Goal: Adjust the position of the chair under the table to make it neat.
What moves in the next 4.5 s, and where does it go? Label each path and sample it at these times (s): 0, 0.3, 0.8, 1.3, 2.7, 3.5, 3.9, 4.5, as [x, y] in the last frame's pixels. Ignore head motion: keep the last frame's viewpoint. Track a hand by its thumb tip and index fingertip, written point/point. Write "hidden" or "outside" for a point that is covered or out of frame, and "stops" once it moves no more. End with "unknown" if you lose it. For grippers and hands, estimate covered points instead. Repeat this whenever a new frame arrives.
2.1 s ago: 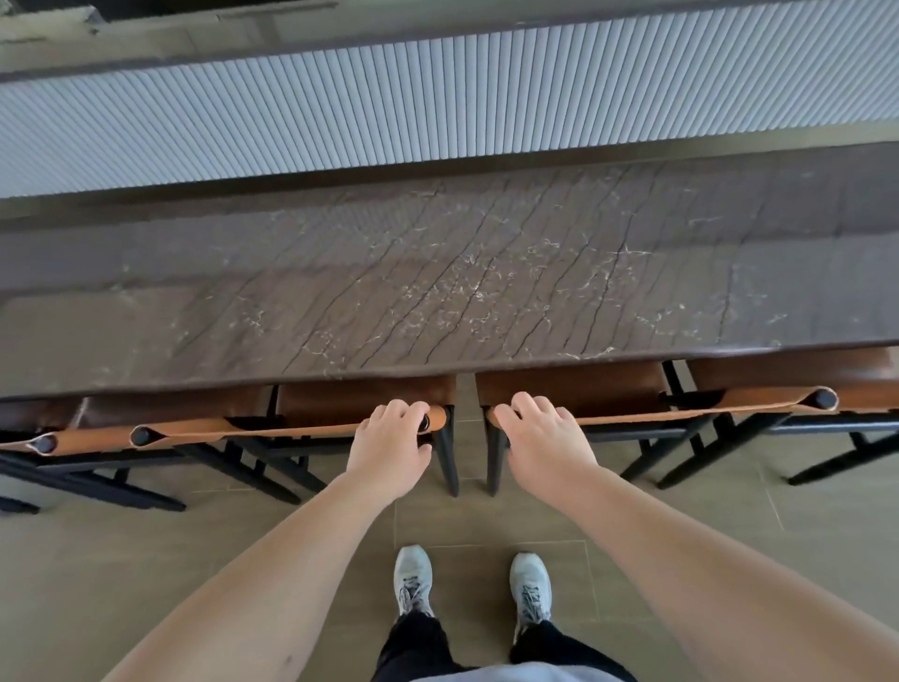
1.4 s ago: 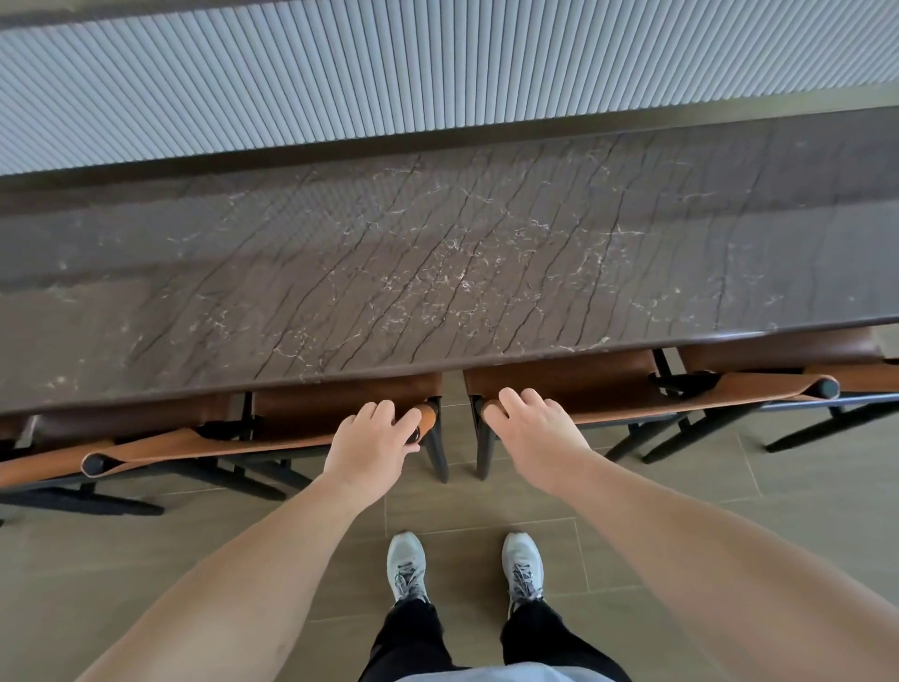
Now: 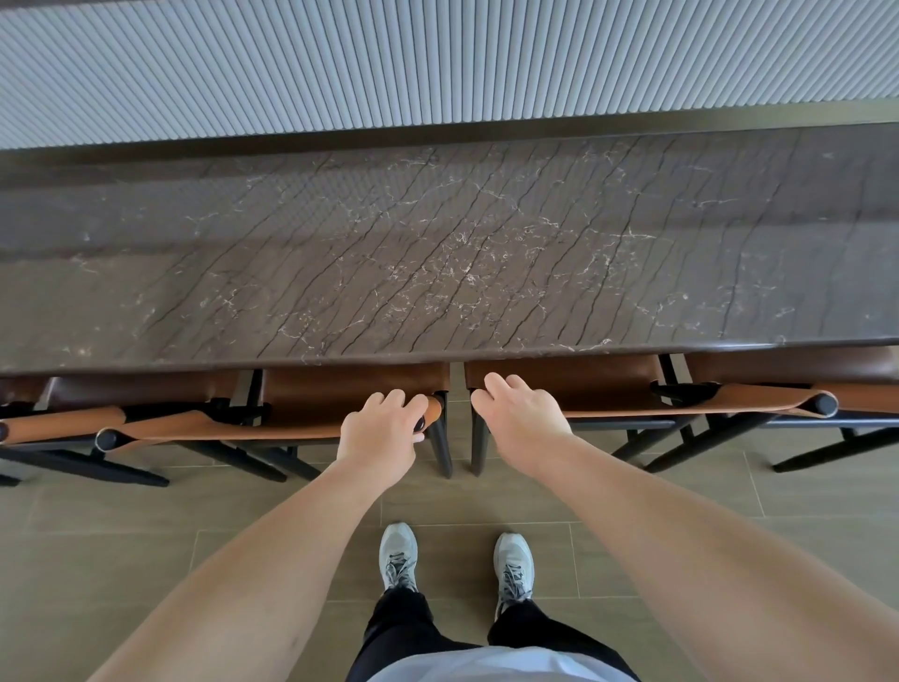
tan leather chair with black frame: [607, 405] [612, 403] [577, 400] stops
tan leather chair with black frame: [302, 425] [304, 425] [283, 430] [283, 430] [283, 430] [283, 430] [283, 430] [258, 428]
tan leather chair with black frame: [77, 419] [77, 419] [77, 419] [77, 419] [77, 419] [77, 419] [77, 419] outside
left hand: [414, 431]/[412, 409] [440, 427]/[431, 393] [342, 412]/[347, 400] [95, 550]/[121, 522] outside outside outside outside/[9, 419]
right hand: [512, 425]/[487, 407] [489, 417]/[482, 407] [426, 392]/[416, 389] [261, 468]/[241, 470] outside [26, 432]/[26, 418] outside/[3, 418] [75, 458]/[84, 426]

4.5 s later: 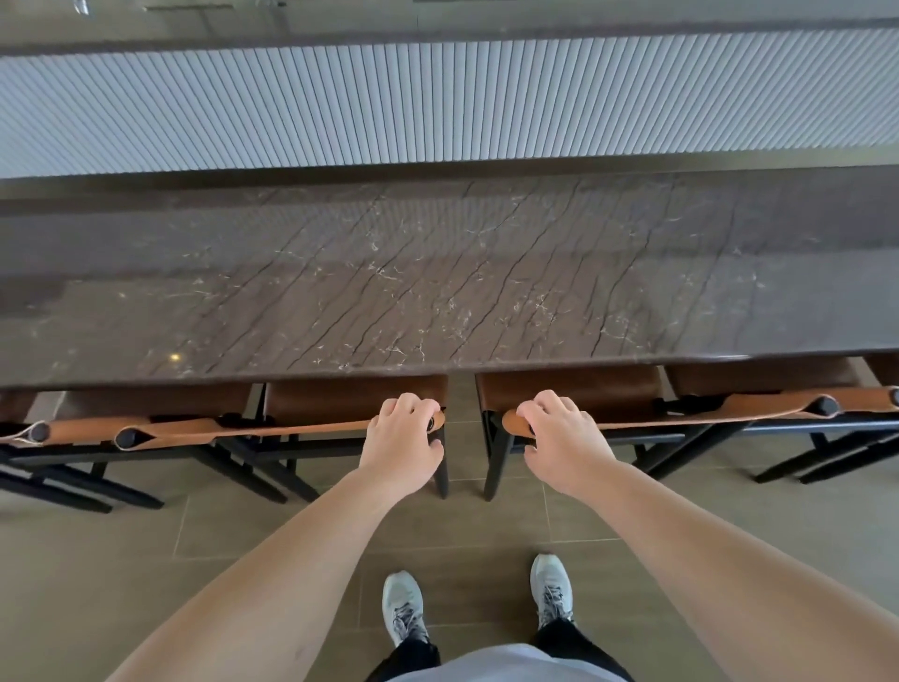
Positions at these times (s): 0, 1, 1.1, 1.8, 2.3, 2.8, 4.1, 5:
tan leather chair with black frame: [625, 420] [623, 414] [621, 413] [621, 413] [629, 412] [580, 402] stops
tan leather chair with black frame: [309, 426] [312, 433] [311, 433] [316, 442] [317, 437] [331, 423] stops
left hand: [436, 436]/[437, 409] [427, 429]/[433, 412] [426, 430]/[430, 414] [438, 432]/[447, 411] [465, 404]/[454, 385] [364, 428]/[368, 415] outside outside
right hand: [528, 443]/[519, 414] [541, 431]/[524, 417] [537, 429]/[521, 414] [534, 431]/[519, 413] [511, 410]/[506, 397] [501, 372]/[488, 375] outside outside

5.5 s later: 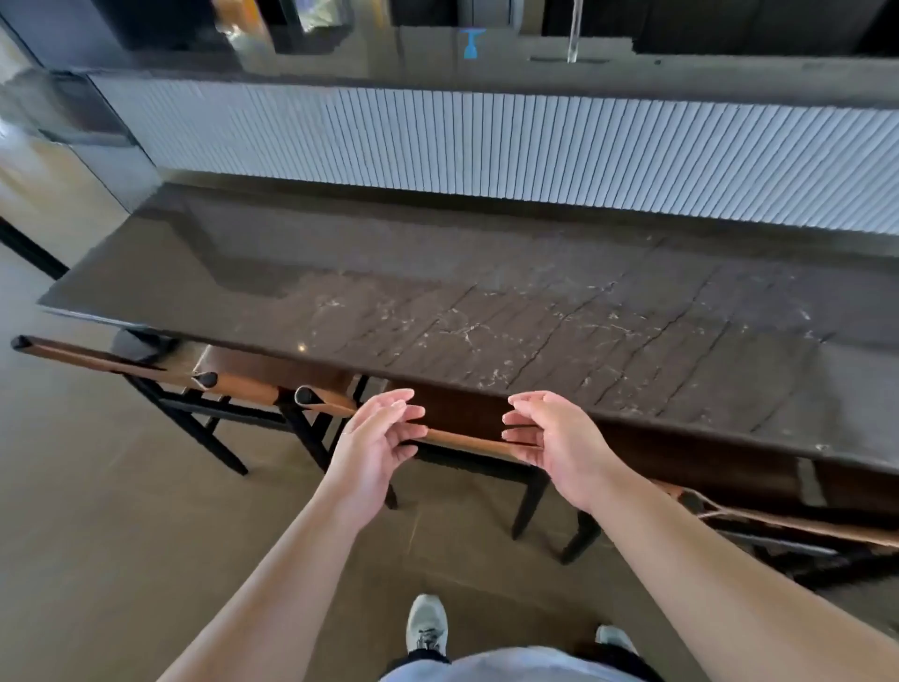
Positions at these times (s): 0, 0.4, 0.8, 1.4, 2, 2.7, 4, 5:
left hand: [398, 403]/[413, 392] [380, 384]/[390, 378] [328, 435]/[347, 406] [301, 416]/[329, 404] [302, 428]/[331, 417] [313, 439]/[339, 430] [342, 399]/[355, 395] [15, 427]/[43, 417]
right hand: [516, 400]/[506, 400] [497, 409]/[495, 403] [545, 475]/[529, 450] [564, 466]/[545, 445] [584, 469]/[555, 455] [596, 488]/[565, 471] [463, 399]/[457, 395] [176, 407]/[175, 408]

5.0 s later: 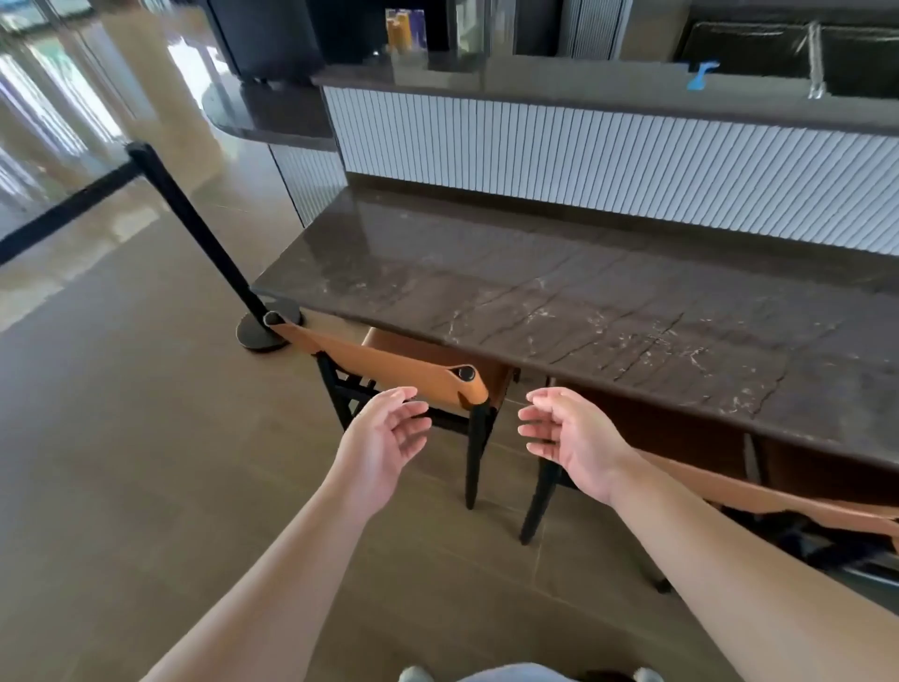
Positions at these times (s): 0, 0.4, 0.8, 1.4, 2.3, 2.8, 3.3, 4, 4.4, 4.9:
tan leather chair with black frame: [674, 471] [674, 471] [674, 471] [674, 471] [674, 471] [674, 471] [674, 471] [674, 471] [673, 477] [691, 480]
tan leather chair with black frame: [400, 373] [400, 373] [400, 373] [400, 373] [387, 373] [391, 375] [394, 383] [397, 384] [381, 374] [397, 376]
left hand: [401, 397]/[416, 390] [337, 378]/[355, 375] [332, 339]/[346, 337] [341, 331]/[350, 318] [273, 334]/[293, 330] [277, 335]/[294, 338] [282, 343]/[292, 346] [335, 352]/[347, 343] [455, 398]/[470, 386] [482, 399]/[488, 392]
right hand: [538, 396]/[526, 396] [472, 381]/[461, 377] [445, 320]/[436, 317] [428, 327]/[430, 323] [460, 382]/[452, 367] [470, 384]/[456, 375] [473, 403]/[458, 391] [487, 402]/[472, 388] [558, 448]/[554, 421] [603, 443]/[578, 421]

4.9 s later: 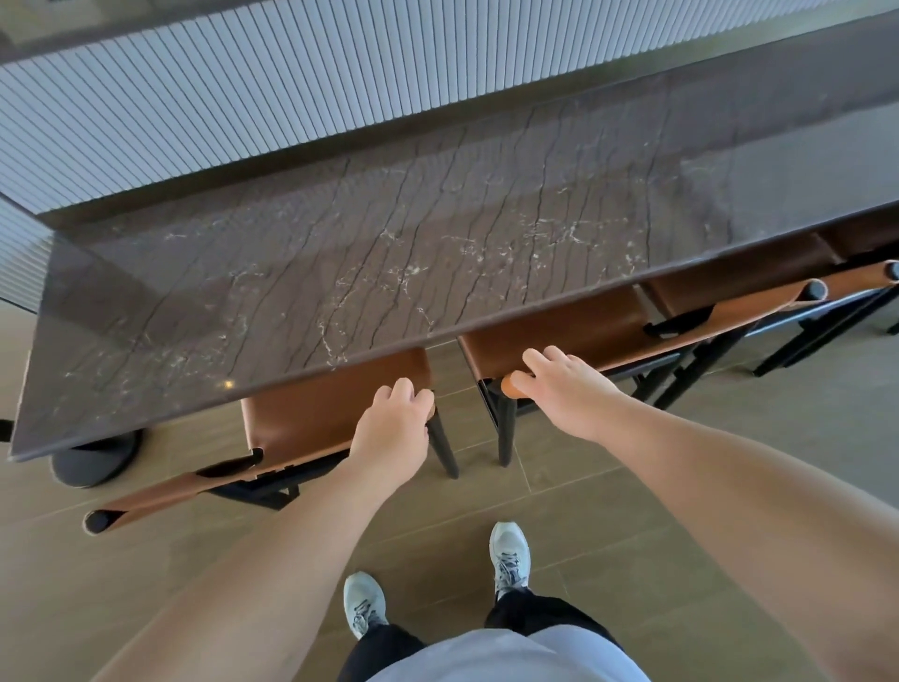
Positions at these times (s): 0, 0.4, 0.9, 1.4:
right hand: [563, 389]/[525, 379] [565, 396]/[539, 391] [542, 389]/[522, 383] [543, 394]/[514, 379]

